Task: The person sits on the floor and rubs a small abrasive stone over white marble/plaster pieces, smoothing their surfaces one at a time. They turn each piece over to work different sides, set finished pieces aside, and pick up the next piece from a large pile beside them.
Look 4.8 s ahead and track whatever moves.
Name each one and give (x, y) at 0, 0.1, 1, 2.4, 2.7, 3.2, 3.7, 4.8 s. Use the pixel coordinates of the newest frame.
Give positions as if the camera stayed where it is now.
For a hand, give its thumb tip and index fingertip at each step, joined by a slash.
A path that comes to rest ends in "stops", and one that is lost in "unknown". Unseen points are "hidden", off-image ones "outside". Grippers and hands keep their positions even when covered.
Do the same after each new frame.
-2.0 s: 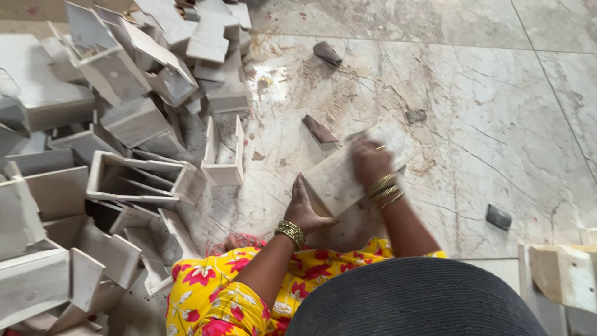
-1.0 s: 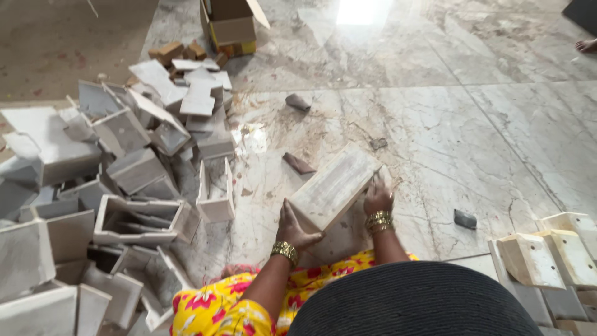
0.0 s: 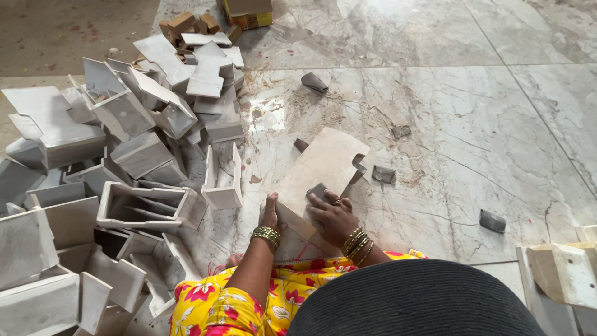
pale wooden box with notched sides: (323, 179) (324, 182) (331, 193) (335, 198) (345, 188) (342, 187) (344, 184) (327, 179)
folded gray sandpaper piece: (317, 192) (318, 193) (369, 164) (361, 132) (328, 161) (364, 173) (375, 189) (310, 206)
left hand: (274, 192)/(277, 192) (277, 194)/(280, 194) (309, 204)/(277, 195) (311, 213)/(295, 202) (292, 196)/(300, 197) (318, 203)/(304, 190) (346, 241)/(322, 196) (300, 202)/(300, 188)
right hand: (315, 214)/(311, 206) (317, 216)/(312, 208) (343, 185)/(357, 162) (339, 145)/(354, 129) (320, 188)/(322, 162) (343, 193)/(355, 170) (363, 188)/(370, 172) (321, 239)/(310, 209)

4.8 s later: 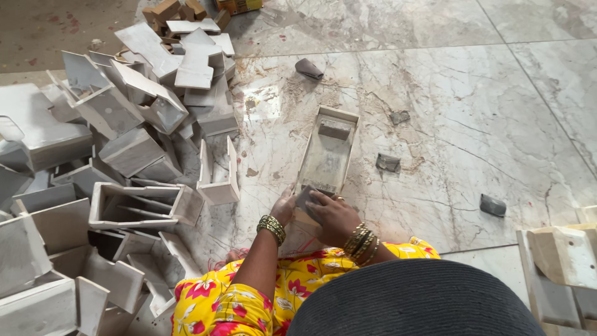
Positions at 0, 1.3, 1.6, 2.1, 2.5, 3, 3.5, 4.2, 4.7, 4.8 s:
pale wooden box with notched sides: (325, 168) (323, 168) (326, 182) (339, 192) (341, 195) (345, 189) (344, 188) (353, 190) (339, 216) (345, 213)
folded gray sandpaper piece: (309, 198) (356, 163) (330, 210) (320, 178) (339, 170) (295, 199) (297, 223) (298, 232) (323, 246) (336, 243)
left hand: (298, 193)/(297, 179) (288, 192)/(260, 175) (273, 195)/(264, 174) (287, 201)/(287, 179) (291, 200)/(290, 182) (296, 183)/(286, 173) (279, 207)/(276, 198) (294, 205)/(285, 186) (297, 220)/(281, 196) (298, 225)/(283, 198)
right hand: (321, 230)/(309, 201) (350, 182)/(350, 156) (340, 223)/(323, 205) (335, 204)/(311, 175) (340, 202)/(339, 163) (309, 225)/(294, 192) (303, 249)/(298, 220) (300, 256)/(301, 226) (335, 271)/(324, 239) (352, 262)/(343, 230)

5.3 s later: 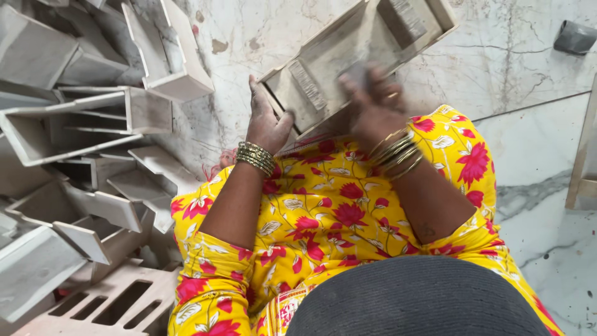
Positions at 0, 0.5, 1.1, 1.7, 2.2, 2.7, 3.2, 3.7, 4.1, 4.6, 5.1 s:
pale wooden box with notched sides: (356, 63) (303, 63) (308, 58) (318, 76) (325, 71) (325, 68) (327, 66) (331, 62) (335, 52) (370, 39) (369, 41)
folded gray sandpaper piece: (358, 77) (394, 63) (393, 1) (400, 9) (408, 3) (409, 19) (368, 76) outside (319, 105) (360, 62) (339, 10)
left hand: (292, 110)/(247, 75) (226, 94)/(202, 62) (238, 90)/(210, 62) (239, 89)/(218, 57) (248, 88)/(225, 56) (249, 86)/(229, 56) (251, 78)/(229, 56) (256, 76)/(237, 57) (261, 73)/(233, 58) (315, 84)/(272, 56) (309, 82)/(273, 51)
right hand: (356, 113)/(341, 82) (398, 84)/(399, 34) (381, 34)/outside (396, 42)/outside (420, 7)/outside (419, 19)/outside (379, 74)/(371, 82) outside (330, 109)/(326, 97) (365, 60)/(362, 53) (344, 14)/(344, 2)

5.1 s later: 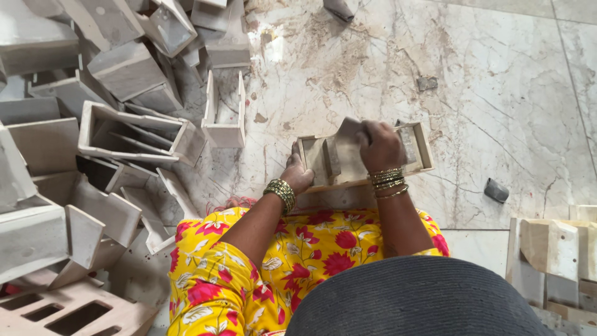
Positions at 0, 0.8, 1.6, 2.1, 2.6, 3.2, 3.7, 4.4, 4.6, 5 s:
pale wooden box with notched sides: (362, 157) (362, 158) (361, 159) (348, 151) (335, 136) (313, 140) (323, 140) (326, 152) stops
folded gray sandpaper piece: (351, 132) (365, 171) (343, 164) (447, 138) (402, 124) (366, 137) (355, 133) (338, 172) (339, 170) (342, 165)
left hand: (311, 171)/(290, 141) (313, 170)/(289, 141) (309, 170)/(287, 142) (289, 160)/(289, 167) (263, 128)/(267, 123) (271, 136)/(273, 137) (286, 129)/(280, 107) (306, 148)/(311, 120) (316, 155)/(310, 118) (313, 149)/(312, 116)
right hand: (354, 135)/(355, 128) (365, 185)/(364, 178) (350, 166)/(343, 159) (455, 136)/(456, 132) (399, 131)/(395, 122) (357, 156)/(368, 128) (366, 163)/(356, 138) (335, 200)/(326, 180) (342, 204)/(329, 180) (359, 191)/(344, 163)

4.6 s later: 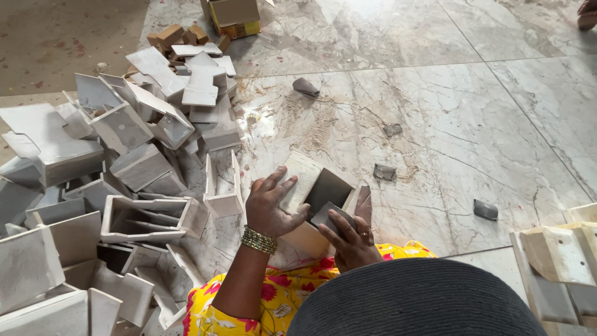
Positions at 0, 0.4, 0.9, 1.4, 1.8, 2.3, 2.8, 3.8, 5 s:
pale wooden box with notched sides: (314, 201) (313, 202) (316, 203) (313, 197) (313, 198) (297, 190) (289, 189) (258, 198) (270, 222)
folded gray sandpaper piece: (331, 218) (332, 213) (330, 213) (370, 170) (357, 171) (309, 190) (356, 195) (255, 190) hidden
left hand: (304, 207)/(293, 177) (301, 202)/(295, 175) (302, 202)/(294, 175) (311, 198)/(291, 168) (311, 195)/(291, 168) (292, 183)/(279, 165) (278, 182)/(263, 164) (214, 206)/(196, 189) (219, 201)/(206, 180)
right hand: (342, 250)/(323, 229) (354, 234)/(333, 210) (340, 227)/(324, 210) (367, 197)/(359, 168) (371, 194)/(351, 168) (329, 222)/(305, 196) (361, 224)/(350, 190) (257, 203)/(257, 175) (326, 223)/(327, 219)

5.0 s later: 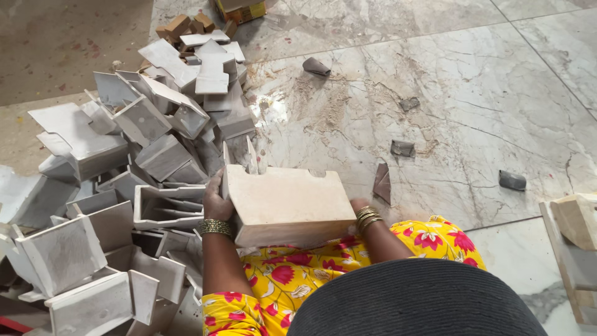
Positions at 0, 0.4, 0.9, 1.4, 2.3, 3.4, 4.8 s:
pale wooden box with notched sides: (289, 203) (292, 199) (295, 197) (294, 197) (311, 178) (273, 150) (264, 136)
folded gray sandpaper piece: hidden (275, 208) (349, 174) (349, 161) (363, 188) hidden (575, 262)
left hand: (238, 185)/(225, 166) (252, 187)/(235, 164) (255, 182)/(238, 159) (233, 172)/(231, 165) (265, 177)/(236, 173) (275, 190)/(290, 185) (298, 197)/(283, 188)
right hand: (345, 203)/(345, 198) (292, 239)/(280, 210) (341, 178)/(340, 164) (369, 161)/(344, 159) (363, 165)/(349, 170) (297, 206)/(298, 177) (562, 261)/(576, 254)

